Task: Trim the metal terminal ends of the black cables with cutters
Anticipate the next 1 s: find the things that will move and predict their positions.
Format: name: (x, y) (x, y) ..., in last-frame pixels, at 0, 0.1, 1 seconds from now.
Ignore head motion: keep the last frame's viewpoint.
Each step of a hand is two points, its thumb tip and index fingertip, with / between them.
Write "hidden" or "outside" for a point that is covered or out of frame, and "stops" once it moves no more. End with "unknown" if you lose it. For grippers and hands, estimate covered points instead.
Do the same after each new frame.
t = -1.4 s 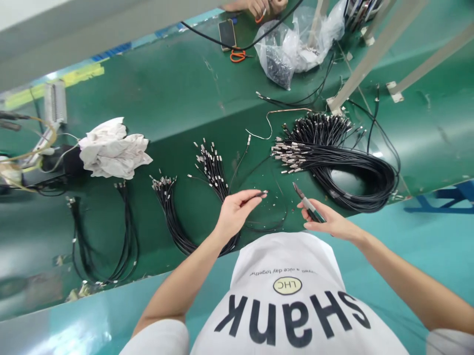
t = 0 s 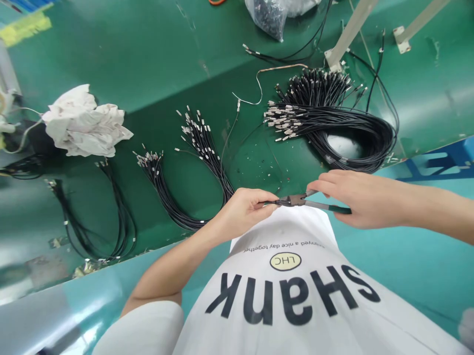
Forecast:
green-handled cutters: (310, 203) (310, 203) (298, 199)
left hand: (278, 207)/(285, 208) (277, 207)/(285, 208) (270, 188)/(267, 189)
right hand: (331, 211)/(308, 197) (332, 212)/(309, 199) (310, 212)/(294, 194)

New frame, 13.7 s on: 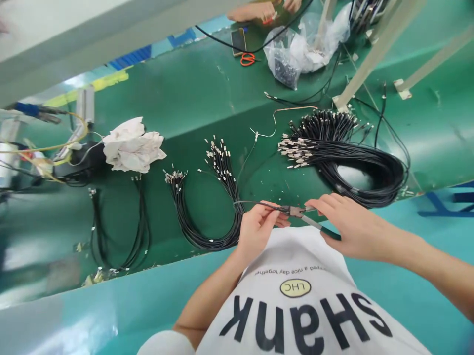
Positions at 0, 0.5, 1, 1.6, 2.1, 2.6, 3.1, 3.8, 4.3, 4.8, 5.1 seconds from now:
green-handled cutters: (308, 218) (309, 221) (310, 224) (309, 226) stops
black cable with metal terminals: (238, 201) (242, 200) (246, 201) (246, 204) (248, 204) (249, 201) (249, 200) (248, 198) (248, 202) stops
left hand: (280, 210)/(280, 210) (282, 213)/(283, 212) (285, 216)/(284, 214) (286, 218)/(284, 215) (286, 220)/(284, 217) (284, 218)/(282, 215) (278, 214)/(276, 212) stops
right hand: (324, 231)/(307, 208) (325, 234)/(307, 213) (327, 239)/(306, 220) (328, 240)/(309, 223) (326, 241)/(314, 236) (322, 241)/(306, 235) (322, 238)/(305, 221) (319, 244)/(303, 234) (323, 241)/(310, 229) (322, 242)/(305, 225) (324, 243)/(306, 223)

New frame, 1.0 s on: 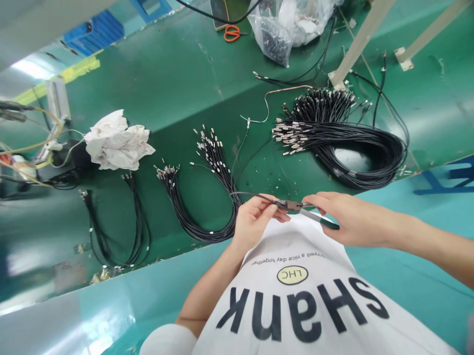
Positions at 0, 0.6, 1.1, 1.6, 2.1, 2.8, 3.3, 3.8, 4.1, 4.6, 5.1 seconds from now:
black cable with metal terminals: (236, 192) (237, 195) (239, 195) (240, 191) (240, 190) (239, 189) (239, 193) (237, 193) (237, 194) (238, 195) (237, 181)
left hand: (279, 205)/(278, 203) (280, 207)/(278, 204) (280, 209)/(279, 206) (278, 207)/(276, 204) (271, 203)/(270, 202) stops
right hand: (324, 224)/(303, 207) (325, 226)/(305, 210) (323, 227)/(311, 222) (319, 227)/(302, 222) (319, 225)/(302, 208) (316, 231)/(300, 222) (320, 227)/(307, 216) (319, 229)/(302, 212) (321, 229)/(302, 210) (321, 227)/(311, 221) (319, 229)/(304, 225)

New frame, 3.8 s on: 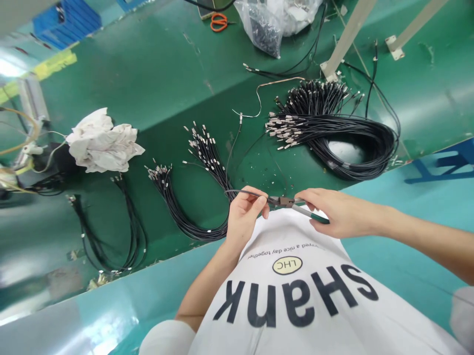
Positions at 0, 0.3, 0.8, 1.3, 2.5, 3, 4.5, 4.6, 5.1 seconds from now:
black cable with metal terminals: (230, 190) (231, 190) (232, 192) (229, 178) (229, 185) (231, 194) (234, 194) (234, 197) (234, 199)
left hand: (266, 197)/(265, 198) (268, 197)/(266, 199) (269, 197)/(267, 200) (269, 194)/(266, 197) (268, 198)/(267, 200) (273, 204)/(271, 205) (274, 207)/(271, 207) (274, 207)/(270, 207) (272, 210)/(271, 208)
right hand: (314, 221)/(296, 206) (316, 221)/(297, 204) (316, 220)/(306, 214) (314, 222)/(299, 219) (308, 223)/(293, 204) (320, 225)/(299, 208) (317, 223)/(299, 209) (319, 223)/(304, 212) (316, 225)/(311, 221)

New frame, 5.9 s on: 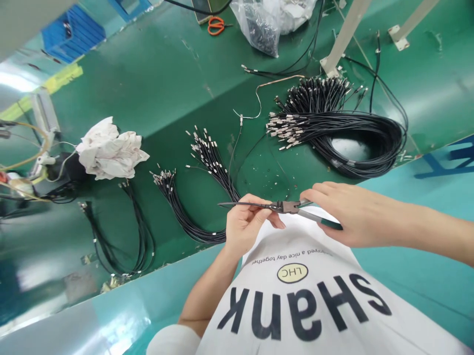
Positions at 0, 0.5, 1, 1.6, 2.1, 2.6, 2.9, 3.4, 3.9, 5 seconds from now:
green-handled cutters: (305, 212) (306, 217) (310, 221) (305, 215) (308, 221) (306, 216) (305, 216) (310, 218) (308, 218) (311, 224)
left hand: (270, 208)/(268, 207) (271, 214)/(271, 211) (272, 214)/(272, 212) (274, 213)/(274, 211) (277, 217)/(277, 215) (274, 212)/(274, 210) stops
right hand: (322, 223)/(306, 209) (329, 228)/(318, 224) (322, 244)/(309, 238) (329, 228)/(319, 221) (323, 235)/(319, 232) (325, 228)/(311, 215) (327, 223)/(319, 218) (324, 234)/(318, 233) (327, 232)/(314, 224) (324, 245)/(308, 242)

